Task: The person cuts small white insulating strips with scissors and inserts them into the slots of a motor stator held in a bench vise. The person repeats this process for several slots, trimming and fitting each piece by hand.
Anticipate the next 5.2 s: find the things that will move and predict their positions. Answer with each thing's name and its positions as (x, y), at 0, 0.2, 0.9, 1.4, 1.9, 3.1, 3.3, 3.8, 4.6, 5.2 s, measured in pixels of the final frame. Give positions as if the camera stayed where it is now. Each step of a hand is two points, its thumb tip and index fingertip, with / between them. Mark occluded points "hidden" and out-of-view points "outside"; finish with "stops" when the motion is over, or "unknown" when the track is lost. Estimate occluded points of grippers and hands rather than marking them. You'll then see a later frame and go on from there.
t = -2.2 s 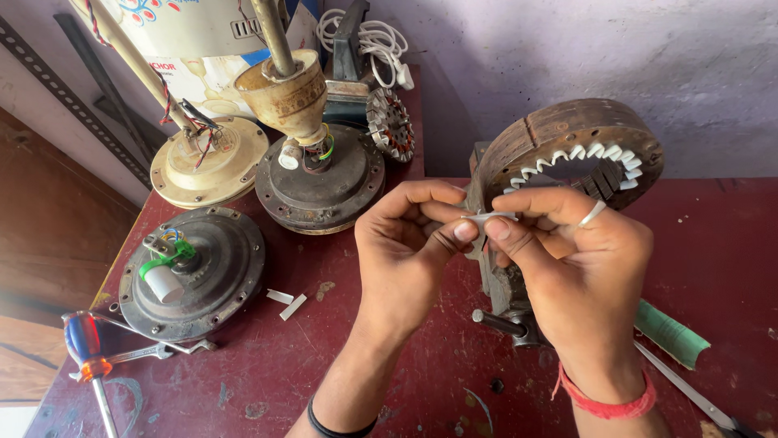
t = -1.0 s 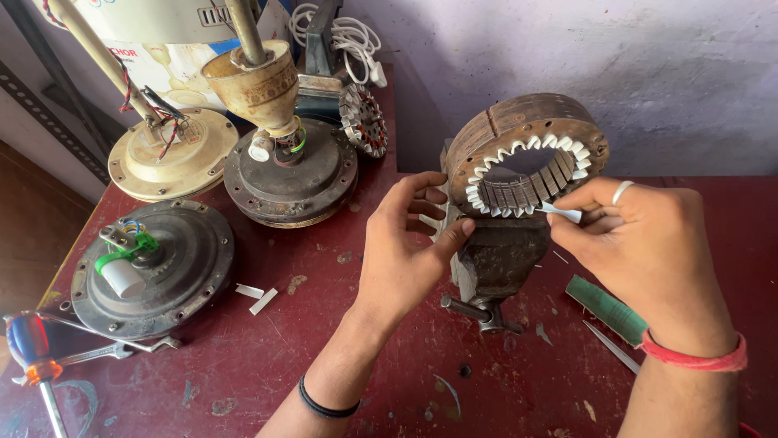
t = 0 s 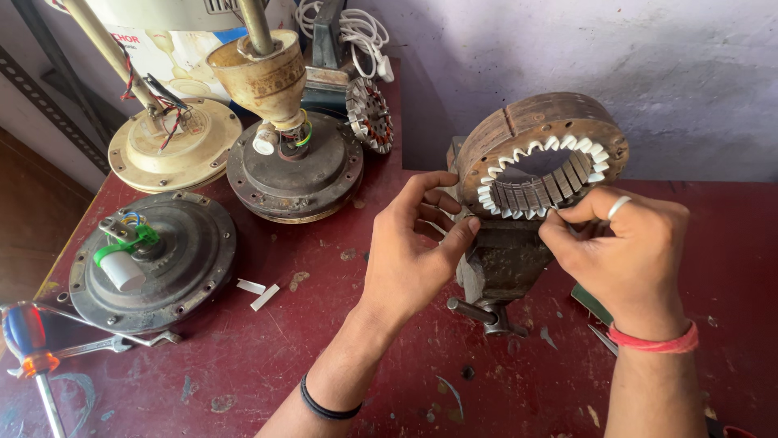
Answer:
right hand: (556, 209)/(567, 221) (551, 210)/(563, 210) (553, 251)/(561, 206) (575, 231)/(568, 211) (580, 224)/(605, 210) (550, 212)/(581, 149) (548, 218)/(573, 149) (545, 212)/(575, 152) (539, 206)/(557, 156) (543, 207)/(553, 168)

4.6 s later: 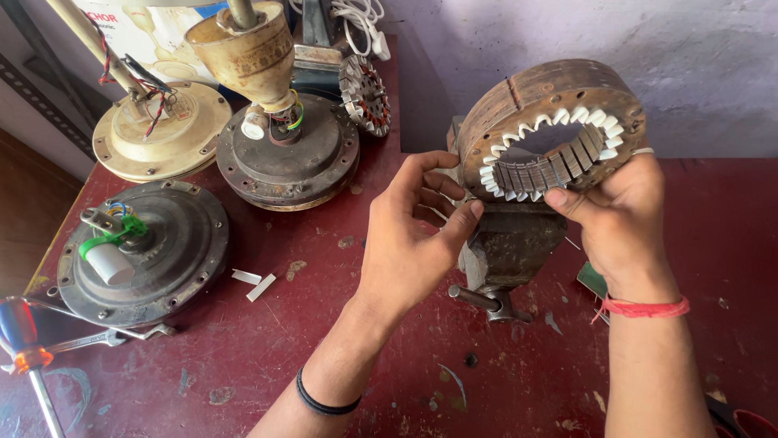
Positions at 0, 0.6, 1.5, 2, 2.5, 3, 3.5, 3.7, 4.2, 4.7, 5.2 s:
white insulating strip: (261, 287) (261, 287) (261, 287) (261, 287) (261, 287) hidden hidden hidden hidden hidden (421, 333)
scissors with red and black handles: (651, 363) (651, 363) (651, 363) (651, 363) (651, 363) (651, 363) outside outside outside outside outside
left hand: (480, 208)/(457, 161) (470, 206)/(449, 166) (430, 213)/(414, 237) (429, 210)/(414, 221) (392, 292)/(386, 278) (287, 309)/(281, 274) (286, 313)/(295, 300) (301, 318)/(304, 306) (332, 328)/(340, 319) (386, 341)/(387, 333) (423, 328)/(421, 320)
right hand: (545, 187)/(565, 134) (549, 189)/(561, 146) (564, 199)/(549, 205) (531, 187)/(527, 195) (551, 203)/(542, 204) (619, 362)/(622, 358) (628, 371)/(637, 355) (631, 369)/(638, 346) (633, 369)/(638, 349) (621, 371)/(628, 356) (615, 367)/(612, 351)

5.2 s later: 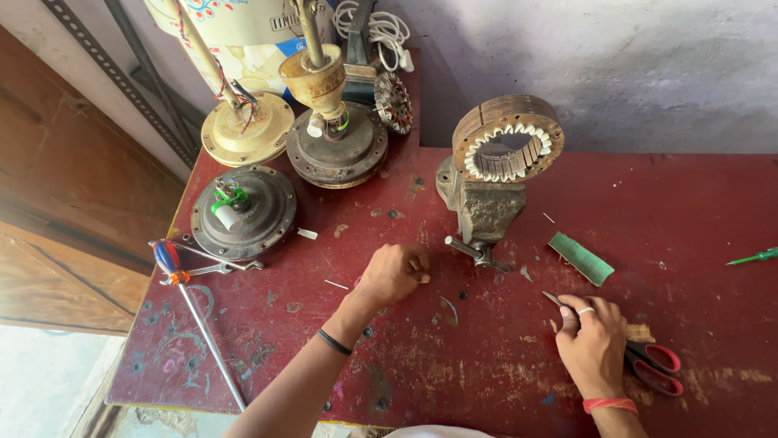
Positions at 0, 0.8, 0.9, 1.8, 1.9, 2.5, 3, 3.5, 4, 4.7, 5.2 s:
scissors with red and black handles: (622, 347) (511, 331) (506, 324) (494, 304) (493, 305) (492, 303) (494, 302) (491, 291) (492, 298) (498, 306) (498, 310)
left hand: (425, 275)/(424, 270) (424, 267)/(425, 251) (424, 269)/(422, 246) (421, 257)/(412, 231) (425, 256)/(413, 230) (427, 242)/(419, 231) (428, 259)/(417, 237) (428, 257)/(417, 232) (427, 242)/(421, 231) (421, 272)/(429, 265) (414, 307)/(418, 278)
right hand: (564, 310)/(564, 300) (459, 300)/(456, 292) (454, 290)/(452, 287) (451, 291)/(435, 267) (451, 291)/(436, 267) (445, 287)/(434, 268) (446, 282)/(442, 271) (447, 287)/(436, 266) (449, 295)/(437, 271) (460, 301)/(449, 276) (458, 300)/(449, 273)

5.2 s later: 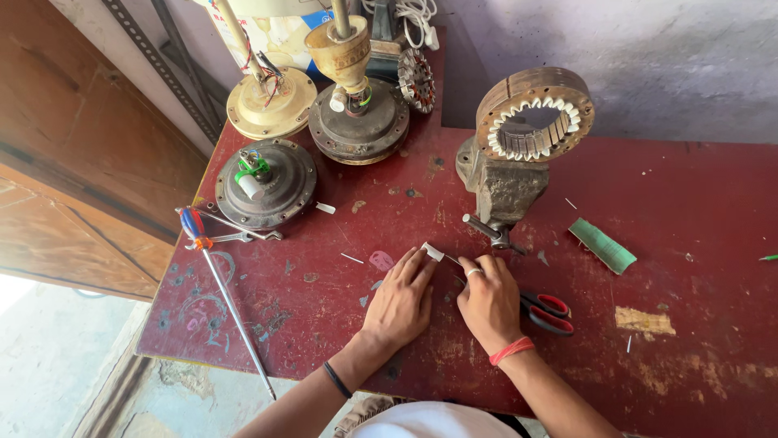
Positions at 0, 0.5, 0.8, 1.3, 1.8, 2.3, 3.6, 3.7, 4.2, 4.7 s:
scissors with red and black handles: (513, 296) (511, 301) (510, 301) (510, 296) (512, 293) (506, 299) (503, 305) stops
left hand: (428, 288)/(434, 259) (428, 296)/(439, 259) (430, 296)/(437, 259) (433, 296)/(439, 259) (436, 294)/(438, 258) (437, 288)/(438, 259) (437, 297)/(432, 261) stops
right hand: (473, 284)/(465, 256) (454, 265)/(460, 268) stops

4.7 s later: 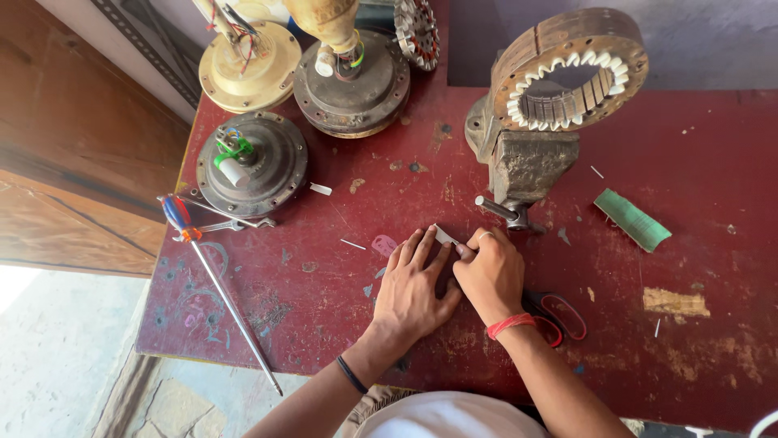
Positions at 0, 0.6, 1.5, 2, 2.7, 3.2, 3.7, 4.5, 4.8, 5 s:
white insulating strip: (444, 236) (443, 238) (442, 239) (443, 239) (444, 242) (435, 259) (439, 246) stops
scissors with red and black handles: (515, 291) (521, 286) (516, 290) (520, 288) (516, 292) (527, 302) (528, 302) (527, 264) stops
left hand: (454, 287)/(445, 242) (456, 292)/(444, 243) (459, 280)/(445, 245) (455, 278)/(448, 247) (455, 274)/(449, 253) (443, 269)/(422, 253) (425, 252)/(428, 241) (433, 248)/(421, 219) (447, 239)/(429, 228) (449, 240)/(428, 231)
right hand: (461, 247)/(472, 251) (462, 251)/(470, 256) (458, 250)/(468, 249) (460, 249)/(470, 254) (460, 250)/(470, 251) (471, 250)/(481, 260) (471, 255)/(474, 259) (477, 260)/(462, 239) stops

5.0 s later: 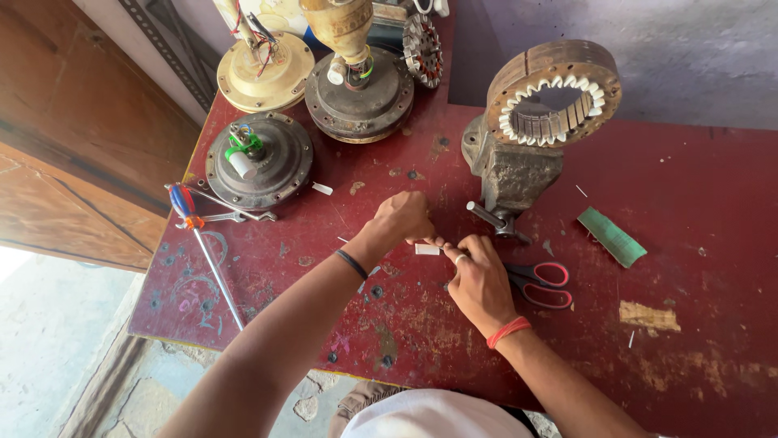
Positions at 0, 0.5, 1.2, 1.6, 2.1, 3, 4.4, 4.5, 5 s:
scissors with red and black handles: (509, 273) (511, 278) (513, 280) (509, 271) (509, 265) (510, 263) stops
left hand: (441, 244)/(421, 234) (442, 242)/(420, 232) (428, 246)/(431, 245) (427, 240)/(422, 211) (438, 238)/(426, 207) (438, 231)/(431, 203) (441, 230)/(431, 210) (439, 226)/(432, 208) (442, 236)/(434, 204)

